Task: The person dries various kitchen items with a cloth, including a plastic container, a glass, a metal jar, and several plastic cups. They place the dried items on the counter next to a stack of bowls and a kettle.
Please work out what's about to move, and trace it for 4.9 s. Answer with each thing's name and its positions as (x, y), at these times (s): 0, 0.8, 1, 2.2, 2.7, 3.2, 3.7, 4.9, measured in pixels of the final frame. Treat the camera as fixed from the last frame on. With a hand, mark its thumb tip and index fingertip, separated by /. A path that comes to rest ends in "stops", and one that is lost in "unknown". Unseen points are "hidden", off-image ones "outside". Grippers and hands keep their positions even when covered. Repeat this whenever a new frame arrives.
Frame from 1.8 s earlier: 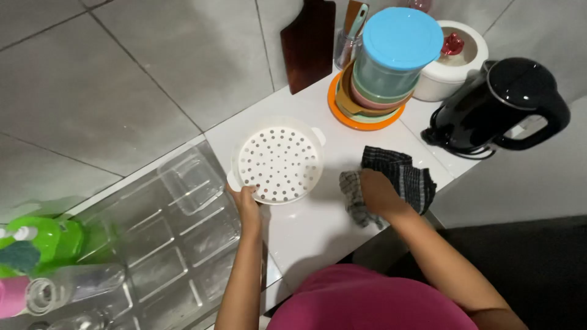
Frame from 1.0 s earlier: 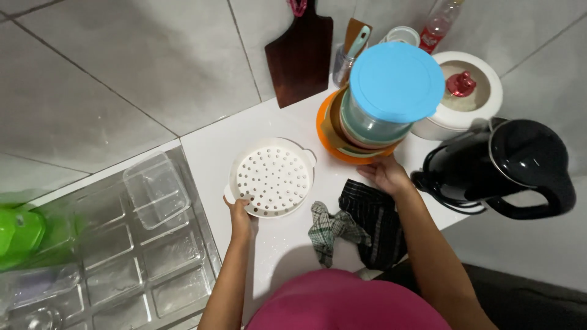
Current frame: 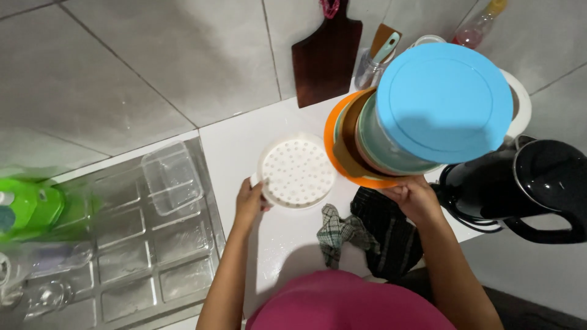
white perforated colander: (296, 171) hidden hidden hidden hidden hidden (326, 152) (326, 152)
stack of bowls with orange plate and blue-lidded tub: (404, 126) (348, 142) (339, 143) (353, 132) (394, 104) (401, 88) stops
green checked cloth: (339, 234) (339, 234) (339, 234) (339, 234) (339, 234) (339, 234) (296, 227) (20, 324)
clear rectangular plastic container: (172, 179) (172, 179) (172, 179) (172, 179) (172, 179) (172, 179) (159, 183) (24, 295)
left hand: (261, 183)/(260, 178) (283, 155)/(285, 150) (283, 157)/(286, 151) (303, 150)/(310, 152) (344, 128)/(344, 125) (315, 161)/(318, 155) (203, 206)/(187, 190) (47, 326)/(62, 323)
right hand: (401, 181)/(398, 165) (363, 183)/(355, 177) (363, 187)/(365, 173) (397, 171)/(402, 158) (414, 157)/(421, 143) (349, 226)/(354, 197) (304, 229)/(300, 215) outside/(5, 310)

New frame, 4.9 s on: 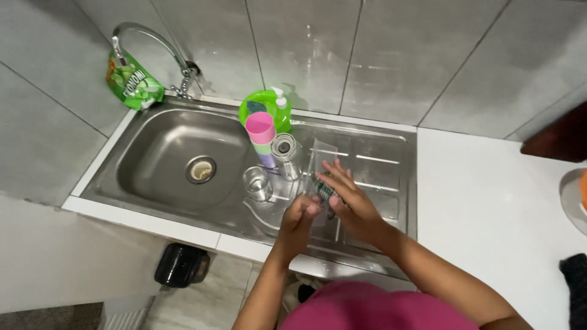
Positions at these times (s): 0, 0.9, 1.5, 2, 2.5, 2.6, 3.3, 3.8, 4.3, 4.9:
green checked cloth: (325, 192) (353, 177) (336, 163) (382, 159) (334, 182) (352, 160) (396, 175) (343, 225) (343, 172) (340, 190)
clear rectangular plastic container: (321, 174) (326, 169) (343, 165) (339, 163) (364, 186) (341, 192) (354, 193) (345, 188) (351, 195) (355, 195)
left hand: (314, 206)/(316, 212) (305, 181)/(312, 182) (323, 184)/(340, 167) (302, 178)/(317, 184) (319, 187)/(337, 187) (311, 190)/(323, 199) (307, 190)/(311, 182) (334, 197)/(312, 174) (336, 212)/(319, 171) (335, 212)/(326, 170)
right hand: (331, 200)/(318, 175) (358, 180)/(360, 161) (339, 176)/(331, 153) (384, 164)/(397, 138) (344, 191)/(335, 166) (355, 168)/(349, 144) (407, 154)/(395, 172) (347, 232)/(348, 218) (352, 199)/(343, 173) (344, 199)/(333, 178)

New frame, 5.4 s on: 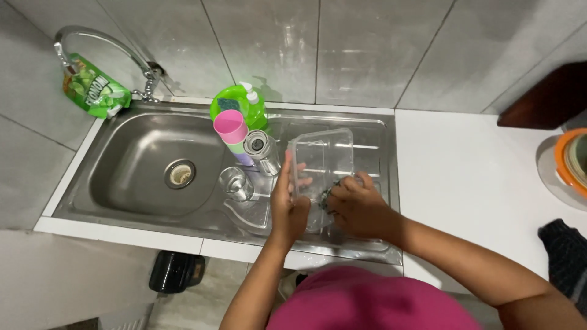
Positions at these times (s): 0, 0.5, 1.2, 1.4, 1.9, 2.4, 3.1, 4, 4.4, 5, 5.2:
green checked cloth: (332, 196) (363, 188) (446, 181) (493, 200) (505, 188) (542, 250) outside outside outside (385, 193) (342, 180)
clear rectangular plastic container: (323, 179) (324, 179) (411, 229) (419, 220) (473, 216) (507, 209) outside outside outside hidden hidden
left hand: (302, 199)/(288, 154) (309, 197)/(293, 153) (398, 232)/(416, 185) (410, 228)/(424, 178) (489, 228)/(495, 180) (538, 221)/(553, 176) outside/(580, 164) (502, 208)/(498, 201) (471, 212)/(467, 202) (291, 239)/(283, 230) (264, 207)/(238, 199)
right hand: (336, 218)/(331, 207) (361, 196)/(366, 181) (452, 193)/(445, 173) (496, 201)/(494, 181) (491, 208)/(506, 181) (542, 264)/(534, 240) outside outside outside (372, 172)/(367, 178) (330, 143)/(331, 167)

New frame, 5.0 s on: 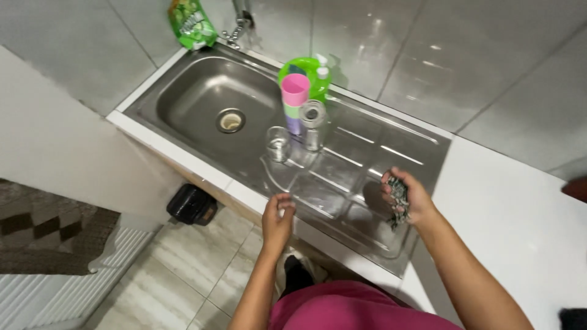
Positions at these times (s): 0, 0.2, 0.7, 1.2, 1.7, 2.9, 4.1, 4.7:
green checked cloth: (397, 198) (362, 169) (331, 155) (299, 142) hidden (361, 137) (360, 149) (359, 166)
clear drinking glass: (278, 145) (278, 145) (271, 139) (229, 129) (286, 145) (342, 169) (344, 144) (352, 175)
left hand: (294, 206)/(291, 197) (282, 170)/(263, 154) (275, 135)/(262, 127) (206, 126)/(227, 119) (273, 138)/(291, 134) (339, 158)/(341, 147) (331, 143)/(350, 139) (342, 181)/(357, 160)
right hand: (393, 174)/(386, 178) (364, 132)/(356, 153) (328, 123)/(325, 138) (305, 116)/(294, 121) (282, 154)/(273, 139) (345, 132)/(347, 140) (369, 153)/(364, 139) (366, 149)/(365, 168)

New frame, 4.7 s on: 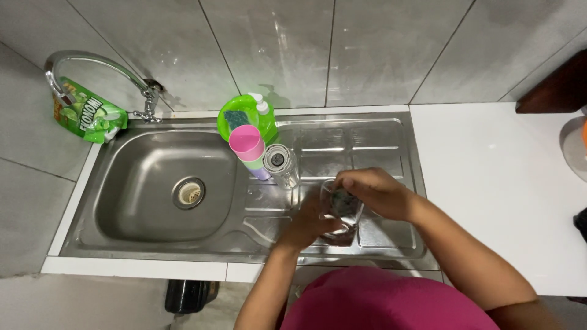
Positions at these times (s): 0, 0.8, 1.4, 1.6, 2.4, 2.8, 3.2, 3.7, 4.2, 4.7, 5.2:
green checked cloth: (344, 201) (341, 202) (336, 211) (345, 206) (330, 180) (329, 178) (334, 180) (393, 178) (480, 189) (555, 122) (562, 115)
clear drinking glass: (340, 209) (338, 212) (335, 207) (341, 205) (313, 183) (294, 175) (324, 180) (362, 203) (412, 199) (500, 134) (512, 126)
left hand: (334, 224)/(335, 187) (349, 236)/(340, 190) (342, 233)/(345, 189) (348, 233)/(346, 185) (319, 185)/(314, 165) (297, 180)/(302, 163) (356, 196)/(310, 168) (410, 231)/(381, 185) (467, 220)/(456, 176) (457, 208)/(441, 181) (416, 208)/(403, 190)
right hand: (343, 182)/(350, 197) (346, 210)/(333, 164) (348, 257)/(320, 205) (346, 236)/(336, 220) (343, 207)/(339, 177) (341, 191)/(326, 176) (359, 174)/(333, 188) (398, 200)/(394, 181) (472, 215)/(479, 204) (530, 133)/(536, 126) (530, 118)/(539, 115)

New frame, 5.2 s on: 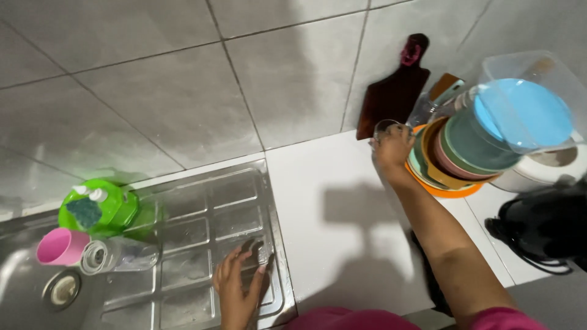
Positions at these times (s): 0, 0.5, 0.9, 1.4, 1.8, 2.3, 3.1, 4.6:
green checked cloth: (394, 134) (382, 125) (313, 168) (257, 249) (228, 270) (193, 285) outside outside
round grey bottle lid: (95, 257) (95, 257) (95, 257) (74, 272) (90, 259) (41, 279) outside outside
left hand: (262, 270)/(249, 253) (234, 281)/(220, 269) (191, 305)/(177, 299) (123, 259)/(79, 273) (132, 244)/(90, 248) (90, 266)/(58, 258) outside/(14, 317) outside
right hand: (372, 141)/(379, 137) (371, 132)/(387, 124) (308, 172)/(317, 166) (250, 248)/(257, 244) (224, 267)/(230, 263) (189, 282)/(196, 277) outside outside

